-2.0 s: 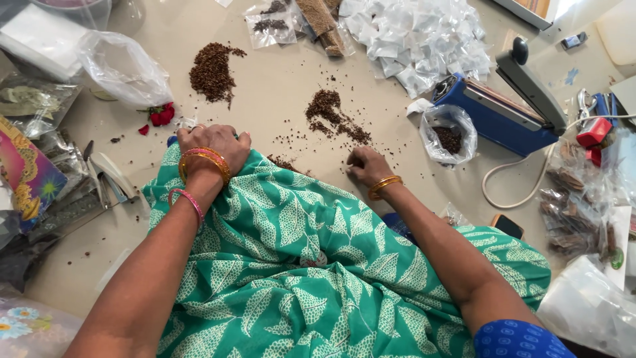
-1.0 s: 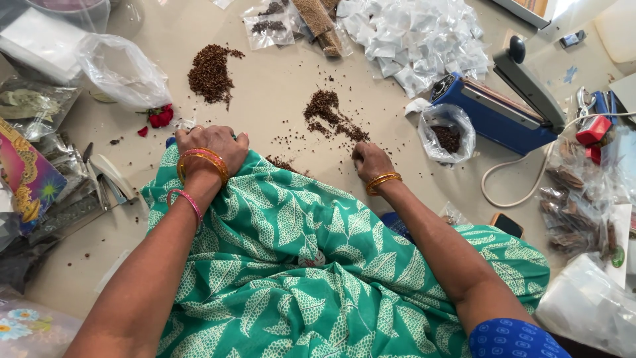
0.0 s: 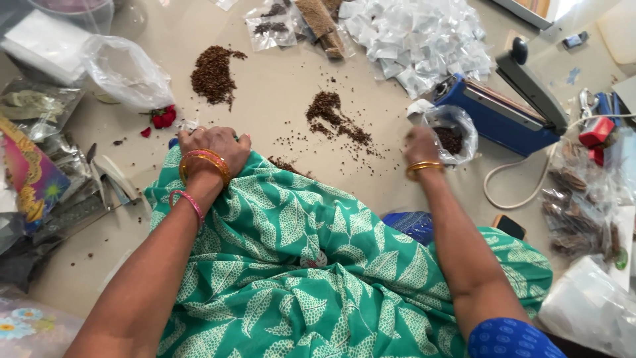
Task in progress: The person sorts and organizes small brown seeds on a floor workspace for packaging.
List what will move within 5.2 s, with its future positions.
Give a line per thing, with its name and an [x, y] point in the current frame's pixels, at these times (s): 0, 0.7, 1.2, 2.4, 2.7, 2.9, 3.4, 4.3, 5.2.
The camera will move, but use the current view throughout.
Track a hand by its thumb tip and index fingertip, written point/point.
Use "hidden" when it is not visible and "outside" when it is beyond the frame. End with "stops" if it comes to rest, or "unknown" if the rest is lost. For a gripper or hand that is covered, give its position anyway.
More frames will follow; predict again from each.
right hand: [412, 141]/[409, 138] [366, 151]/[357, 142] [383, 140]/[382, 136] [385, 136]/[388, 135] [376, 154]/[366, 145] [380, 159]/[369, 154] [368, 151]/[368, 148] [366, 146]/[367, 144] [442, 128]/[445, 121]

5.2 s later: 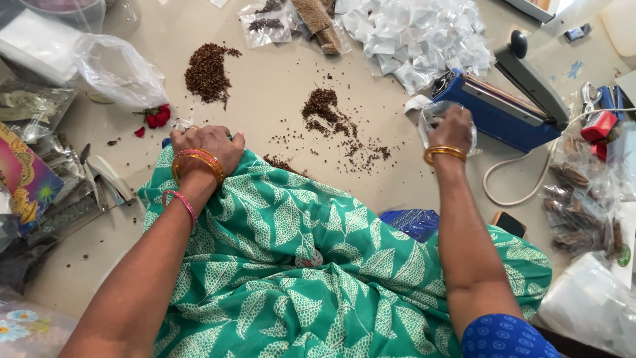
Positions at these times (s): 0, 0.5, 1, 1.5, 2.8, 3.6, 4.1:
loose pile of small brown seeds: [332, 119] [330, 118] [326, 113] [322, 108] [343, 129] stops
right hand: [441, 123]/[444, 116] [391, 141]/[413, 125] [313, 175]/[318, 144] [292, 154]/[293, 124] [388, 131]/[381, 124] [327, 168]/[329, 164] [383, 138]/[382, 134]

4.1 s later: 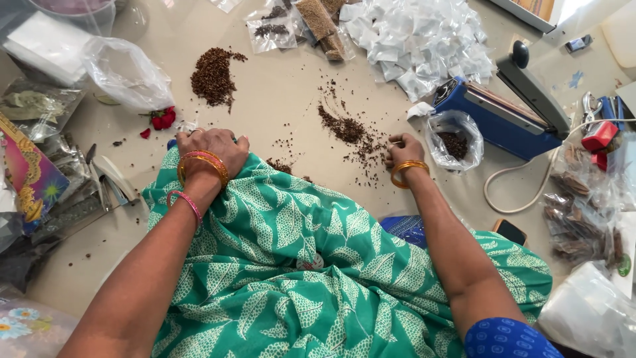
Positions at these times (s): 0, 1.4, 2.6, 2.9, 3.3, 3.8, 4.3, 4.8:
right hand: [388, 145]/[388, 141] [361, 150]/[364, 148] [358, 150]/[359, 144] [355, 154]/[357, 151] stops

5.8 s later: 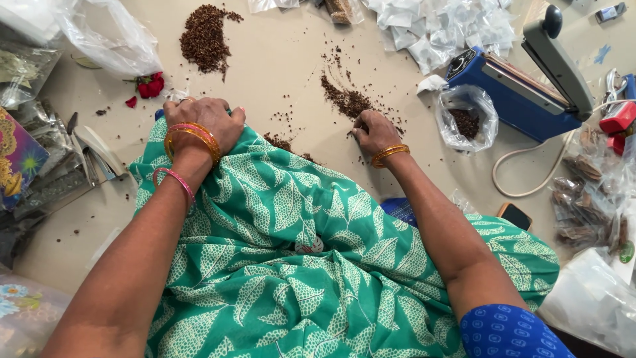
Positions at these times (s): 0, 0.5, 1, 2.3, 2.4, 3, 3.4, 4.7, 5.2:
loose pile of small brown seeds: [350, 101] [349, 100] [349, 99] [344, 108] [343, 109] [346, 111] [347, 117] [352, 127] [341, 123]
left hand: [237, 112]/[222, 116] [237, 110]/[223, 113] [236, 109]/[223, 113] [233, 116]/[217, 120] [234, 117]/[216, 118] [242, 121]/[229, 121] [223, 230]/[185, 184] [219, 240]/[154, 258] [219, 239]/[155, 265]
right hand: [354, 131]/[359, 129] [354, 129]/[359, 127] [354, 128]/[358, 126] [359, 138]/[358, 134] [359, 140]/[357, 135] [382, 133]/[383, 130] [366, 156]/[367, 152] [425, 126]/[427, 105] [375, 169]/[340, 147]

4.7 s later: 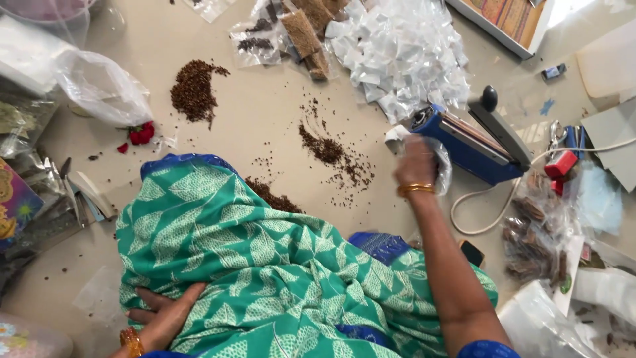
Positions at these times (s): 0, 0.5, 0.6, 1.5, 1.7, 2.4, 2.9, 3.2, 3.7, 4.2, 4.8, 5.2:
loose pile of small brown seeds: [334, 156] [324, 154] [325, 156] [319, 158] [332, 155] stops
left hand: [200, 278]/[130, 298] [199, 275]/[131, 303] [199, 275]/[132, 304] [202, 280]/[135, 308] [207, 284]/[135, 305] [205, 293]/[139, 306] [203, 288]/[133, 309] [203, 285]/[135, 308] [201, 281]/[133, 307] [203, 283]/[131, 303] [199, 282]/[131, 307] [200, 274]/[130, 303]
right hand: [403, 157]/[406, 138] [356, 200]/[322, 178] [364, 192]/[335, 182] [324, 146]/[316, 141] [368, 139]/[363, 131] [386, 143]/[381, 140] [360, 142]/[362, 140] [382, 134]/[384, 131] [379, 170]/[372, 163] [370, 159]/[369, 155] [409, 133]/[414, 132] [366, 178]/[359, 174]

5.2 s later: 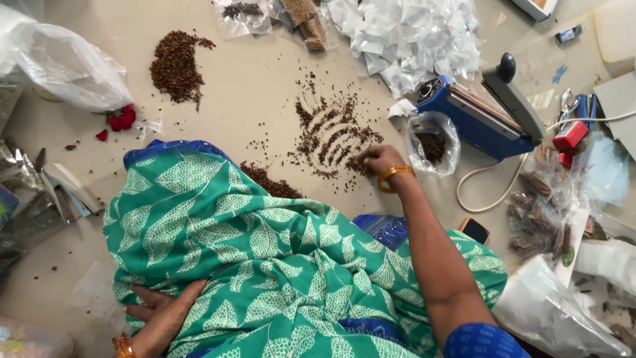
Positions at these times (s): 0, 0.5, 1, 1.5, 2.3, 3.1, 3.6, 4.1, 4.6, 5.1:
left hand: [196, 271]/[124, 302] [196, 274]/[125, 304] [190, 271]/[128, 302] [196, 271]/[125, 303] [194, 274]/[126, 303] [199, 275]/[125, 298] [202, 273]/[127, 294] [196, 270]/[124, 293] [198, 269]/[124, 292] [197, 270]/[118, 290]
right hand: [367, 163]/[359, 158] [354, 171]/[357, 166] [370, 158]/[375, 154] [368, 161]/[364, 156] [378, 157]/[379, 153] [362, 167]/[360, 164] [395, 150]/[398, 148] [350, 167]/[352, 160] [433, 137]/[433, 132] [363, 155]/[359, 150]

